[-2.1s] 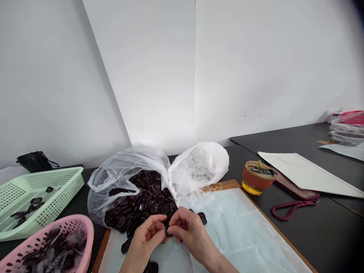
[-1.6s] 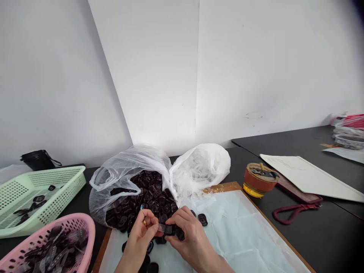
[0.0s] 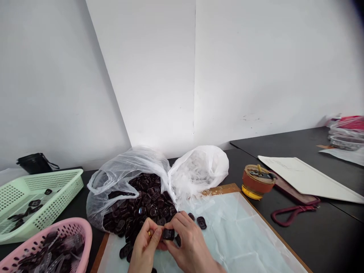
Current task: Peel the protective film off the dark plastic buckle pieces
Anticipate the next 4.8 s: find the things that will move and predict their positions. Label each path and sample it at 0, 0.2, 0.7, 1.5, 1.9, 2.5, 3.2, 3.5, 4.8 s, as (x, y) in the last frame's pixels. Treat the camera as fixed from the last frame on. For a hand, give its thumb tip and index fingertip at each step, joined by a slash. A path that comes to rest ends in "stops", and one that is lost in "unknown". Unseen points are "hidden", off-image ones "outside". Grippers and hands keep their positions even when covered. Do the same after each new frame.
dark plastic buckle: (168, 234) (168, 235) (155, 220) hidden hidden hidden hidden hidden hidden
clear plastic film strip: hidden hidden hidden (186, 204) (173, 214) (171, 227) (172, 232) (170, 232) hidden
left hand: (163, 226)/(160, 238) (161, 226)/(158, 237) (148, 217)/(147, 222) (138, 216)/(139, 217) (162, 228)/(160, 216) (170, 235)/(170, 231) (170, 240)/(173, 241) (162, 235)/(164, 235) unknown
right hand: (173, 239)/(166, 233) (174, 240)/(166, 233) (171, 223)/(172, 213) (190, 203)/(188, 204) (186, 207)/(184, 219) (176, 214)/(176, 218) (174, 220)/(177, 216) (177, 216)/(179, 213) unknown

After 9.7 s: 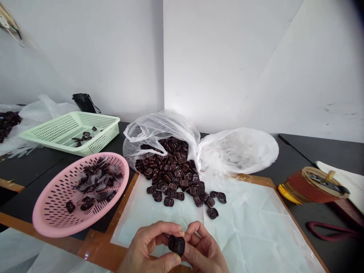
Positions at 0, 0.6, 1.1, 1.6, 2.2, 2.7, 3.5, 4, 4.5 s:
dark plastic buckle: (176, 245) (178, 247) (177, 249) (178, 247) (178, 243) (179, 248) (176, 237) stops
left hand: (178, 259)/(180, 232) (179, 263)/(181, 232) (173, 265)/(180, 231) (171, 260)/(182, 227) (167, 249)/(190, 225) (168, 252)/(194, 224) (169, 239)/(184, 214) (171, 234)/(185, 214) (171, 234)/(183, 212)
right hand: (186, 245)/(190, 240) (189, 248)/(190, 243) (186, 252)/(189, 244) (186, 251)/(190, 247) (180, 244)/(186, 235) (180, 254)/(186, 236) (180, 238)/(184, 240) (182, 233)/(176, 235) (184, 233)/(178, 234)

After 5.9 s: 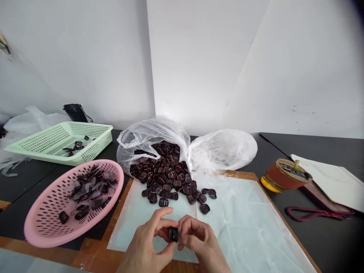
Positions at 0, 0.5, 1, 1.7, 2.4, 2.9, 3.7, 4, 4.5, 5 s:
dark plastic buckle: (173, 234) (170, 233) (170, 230) (171, 227) (173, 229) (172, 227) (172, 227) (173, 228) (175, 226) (177, 224)
clear plastic film strip: hidden hidden (176, 233) (173, 222) (161, 249) (176, 221) (173, 229) hidden hidden hidden
left hand: (166, 244)/(174, 213) (162, 237)/(178, 217) (161, 238)/(173, 217) (171, 232)/(175, 219) (173, 231)/(183, 222) (169, 228)/(174, 216) (174, 234)/(174, 220) (175, 235)/(175, 220) (176, 233)/(176, 218) (179, 231)/(179, 217)
right hand: (182, 240)/(186, 243) (180, 240)/(183, 241) (185, 242)/(186, 241) (175, 231)/(173, 215) (177, 218)/(180, 227) (180, 220)/(180, 226) (175, 227)/(179, 213) (175, 226)/(180, 212) (176, 225)/(181, 213) (177, 220)/(185, 215)

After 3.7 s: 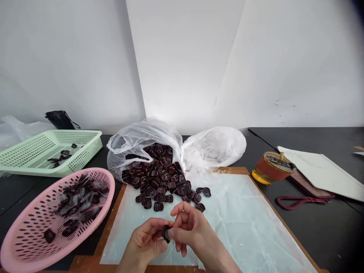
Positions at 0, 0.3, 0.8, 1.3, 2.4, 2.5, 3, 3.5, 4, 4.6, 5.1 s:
dark plastic buckle: (166, 233) (167, 233) (169, 231) (171, 229) (172, 232) (172, 230) (129, 205) hidden hidden hidden hidden
clear plastic film strip: (167, 234) hidden hidden hidden (161, 223) (161, 222) (126, 208) hidden hidden hidden hidden
clear plastic film strip: hidden hidden hidden hidden hidden hidden hidden hidden (197, 194) (173, 192) (182, 185)
left hand: (168, 240)/(168, 225) (169, 240)/(169, 224) (170, 239)/(170, 222) (173, 236)/(173, 221) (155, 214)/(147, 215) (155, 213)/(148, 215) (125, 205)/(125, 213) (130, 195)/(131, 195) (175, 184)/(175, 183) (173, 186)/(173, 191) (155, 209)/(160, 204)
right hand: (168, 232)/(173, 217) (168, 231)/(173, 216) (170, 230)/(174, 216) (171, 225)/(179, 218) (174, 236)/(168, 225) (173, 235)/(168, 224) (182, 220)/(179, 215) (195, 183)/(195, 184) (195, 187)/(196, 189) (174, 196)/(177, 194) (182, 188)/(185, 190)

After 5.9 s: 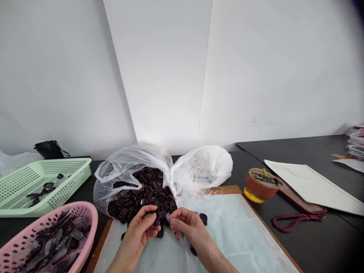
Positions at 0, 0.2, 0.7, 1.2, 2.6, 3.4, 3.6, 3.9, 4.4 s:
dark plastic buckle: (155, 218) (158, 220) (160, 222) (160, 225) (163, 226) (163, 226) (164, 228) (163, 226) (166, 229)
clear plastic film strip: (169, 218) (166, 221) (167, 224) (166, 224) hidden hidden hidden hidden (167, 229)
left hand: (158, 213)/(158, 210) (158, 216)/(159, 211) (160, 216)/(160, 214) (161, 217)/(162, 215) (162, 224)/(164, 218) (163, 223)/(167, 215) (164, 224)/(168, 217) (162, 223)/(166, 214) (167, 229)/(168, 220)
right hand: (170, 219)/(171, 222) (168, 221)/(171, 225) (169, 224)/(171, 227) (170, 226)/(171, 230) (165, 229)/(163, 221) (166, 224)/(168, 229) (167, 222)/(170, 228) (168, 219)/(169, 225) (166, 223)/(172, 222)

